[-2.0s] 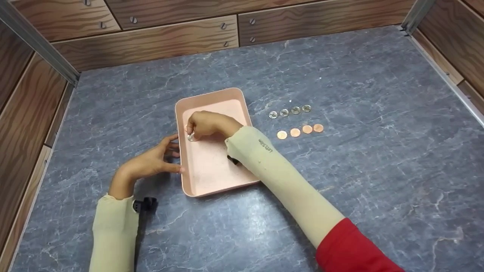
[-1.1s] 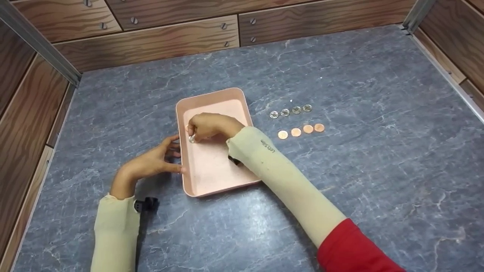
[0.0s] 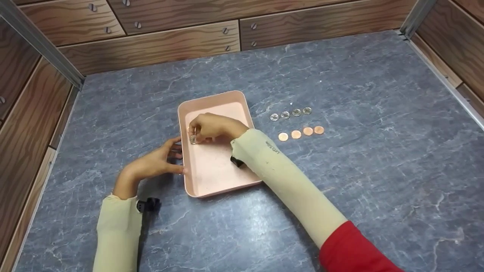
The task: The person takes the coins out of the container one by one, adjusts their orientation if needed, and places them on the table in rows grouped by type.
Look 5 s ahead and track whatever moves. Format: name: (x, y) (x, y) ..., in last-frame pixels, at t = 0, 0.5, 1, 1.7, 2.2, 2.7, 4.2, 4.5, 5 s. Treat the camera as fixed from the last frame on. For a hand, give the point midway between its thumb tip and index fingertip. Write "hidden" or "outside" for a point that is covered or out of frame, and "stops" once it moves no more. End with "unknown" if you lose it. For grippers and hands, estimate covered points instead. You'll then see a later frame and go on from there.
silver coin: (194, 140) (194, 127) (210, 97) (263, 92) (298, 94) (317, 100) (319, 108) stops
right hand: (206, 144) (206, 132) (219, 104) (270, 98) (304, 99) (323, 105) (324, 114) (324, 114) (327, 106)

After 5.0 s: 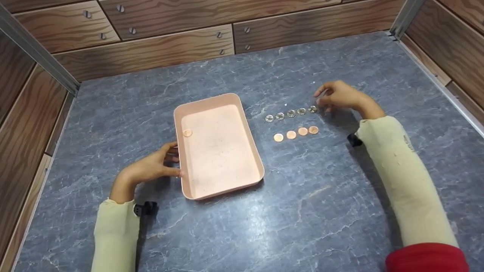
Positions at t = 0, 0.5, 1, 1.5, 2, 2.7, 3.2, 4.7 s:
right hand: (321, 106) (305, 96) (265, 96) (223, 98) (197, 116) (192, 130) (195, 135) (197, 139)

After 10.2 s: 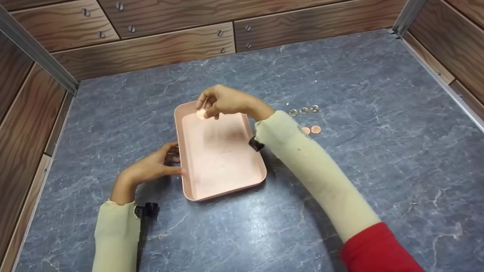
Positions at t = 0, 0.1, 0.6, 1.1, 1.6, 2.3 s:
copper coin: (202, 114) (205, 112) (247, 103) (298, 102) (326, 111) (330, 125)
right hand: (210, 118) (214, 117) (253, 109) (304, 108) (329, 116) (335, 128)

